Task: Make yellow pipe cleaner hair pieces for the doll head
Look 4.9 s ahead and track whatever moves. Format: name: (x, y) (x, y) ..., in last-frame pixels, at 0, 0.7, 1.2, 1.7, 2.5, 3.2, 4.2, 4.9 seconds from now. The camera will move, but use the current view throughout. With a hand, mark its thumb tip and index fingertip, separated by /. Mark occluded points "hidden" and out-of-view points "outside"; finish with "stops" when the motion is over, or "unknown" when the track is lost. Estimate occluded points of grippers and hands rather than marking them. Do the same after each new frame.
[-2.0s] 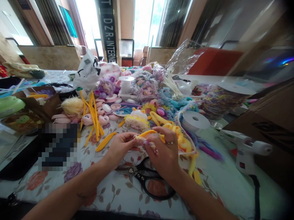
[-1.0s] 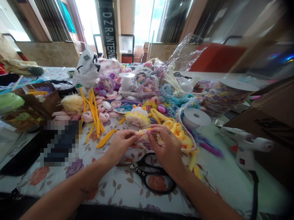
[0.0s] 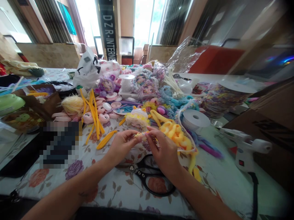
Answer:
right hand: (148, 136)/(147, 136) (147, 137)/(145, 136) (148, 138)/(145, 138) (146, 139)/(146, 142) (149, 134)/(148, 131) (148, 133)/(148, 129) (147, 136)/(147, 136) (146, 138)/(148, 139)

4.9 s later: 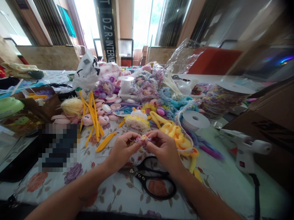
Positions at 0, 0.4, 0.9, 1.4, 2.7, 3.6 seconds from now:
yellow pipe cleaner piece with pastel yarn trim: (142, 139) (141, 141) (140, 141) (137, 149) (129, 135) (135, 131)
pastel fuzzy yarn strand: (190, 148) (190, 148) (189, 147) (190, 148) (182, 142) (178, 140)
left hand: (144, 141)/(142, 141) (143, 140)/(142, 142) (141, 140)/(139, 142) (143, 141)/(143, 142) (131, 127)/(132, 127) (135, 131)/(136, 127)
right hand: (146, 140)/(148, 141) (143, 141)/(146, 141) (144, 141)/(146, 141) (146, 138)/(148, 140) (142, 147)/(137, 141) (136, 151)/(129, 146)

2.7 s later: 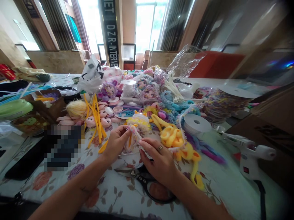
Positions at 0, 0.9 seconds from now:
yellow pipe cleaner piece with pastel yarn trim: (130, 137) (137, 133)
right hand: (143, 149)/(139, 143) (138, 153)/(131, 147)

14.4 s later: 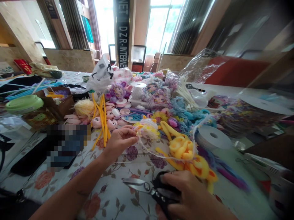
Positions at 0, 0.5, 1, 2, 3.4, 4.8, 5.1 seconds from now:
black scissors: (157, 191) (145, 187) stops
yellow pipe cleaner piece with pastel yarn trim: (138, 128) (143, 136) (136, 136) (150, 143) (116, 113) (145, 134) (144, 137)
folded yellow pipe cleaner piece: (109, 149) (109, 149) (109, 149) (109, 149) (109, 149) (147, 141) (146, 143)
pastel fuzzy yarn strand: (190, 160) (193, 159) (185, 153) (198, 154) (197, 144) stops
left hand: (140, 138)/(138, 138) (145, 147)/(144, 147) (136, 133)/(137, 129) (146, 144)/(147, 141) (113, 116)/(110, 109) (142, 145)/(143, 131) (144, 148)/(144, 133)
right hand: (168, 202)/(167, 197) (155, 167)/(153, 160) (175, 148)/(179, 154) (161, 142)/(164, 144) (127, 148)/(117, 146) (160, 148)/(161, 149) (158, 150)/(158, 151)

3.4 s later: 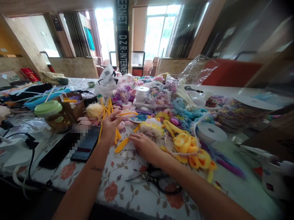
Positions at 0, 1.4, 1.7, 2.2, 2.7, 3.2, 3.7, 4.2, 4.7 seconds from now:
yellow pipe cleaner piece with pastel yarn trim: (126, 114) (153, 130) (152, 133) (153, 133) (153, 134) (154, 132) (155, 132) (155, 132) (156, 135)
folded yellow pipe cleaner piece: (123, 144) (155, 135) (155, 137) (154, 137) (155, 138) (155, 137) (156, 137) (155, 136) (157, 139)
left hand: (124, 116)/(121, 111) (151, 139)/(151, 128) (153, 141)/(152, 130) (153, 140)/(154, 131) (152, 136)/(154, 132) (150, 134)/(150, 127) (150, 134)/(150, 127) (150, 134)/(149, 127) (152, 143)/(152, 134)
right hand: (136, 144)/(128, 143) (166, 141)/(167, 141) (164, 143)/(165, 144) (164, 143)/(164, 143) (165, 143)/(163, 144) (166, 141)/(166, 143) (166, 141)/(169, 137) (167, 140)/(164, 144) (167, 139)/(166, 143)

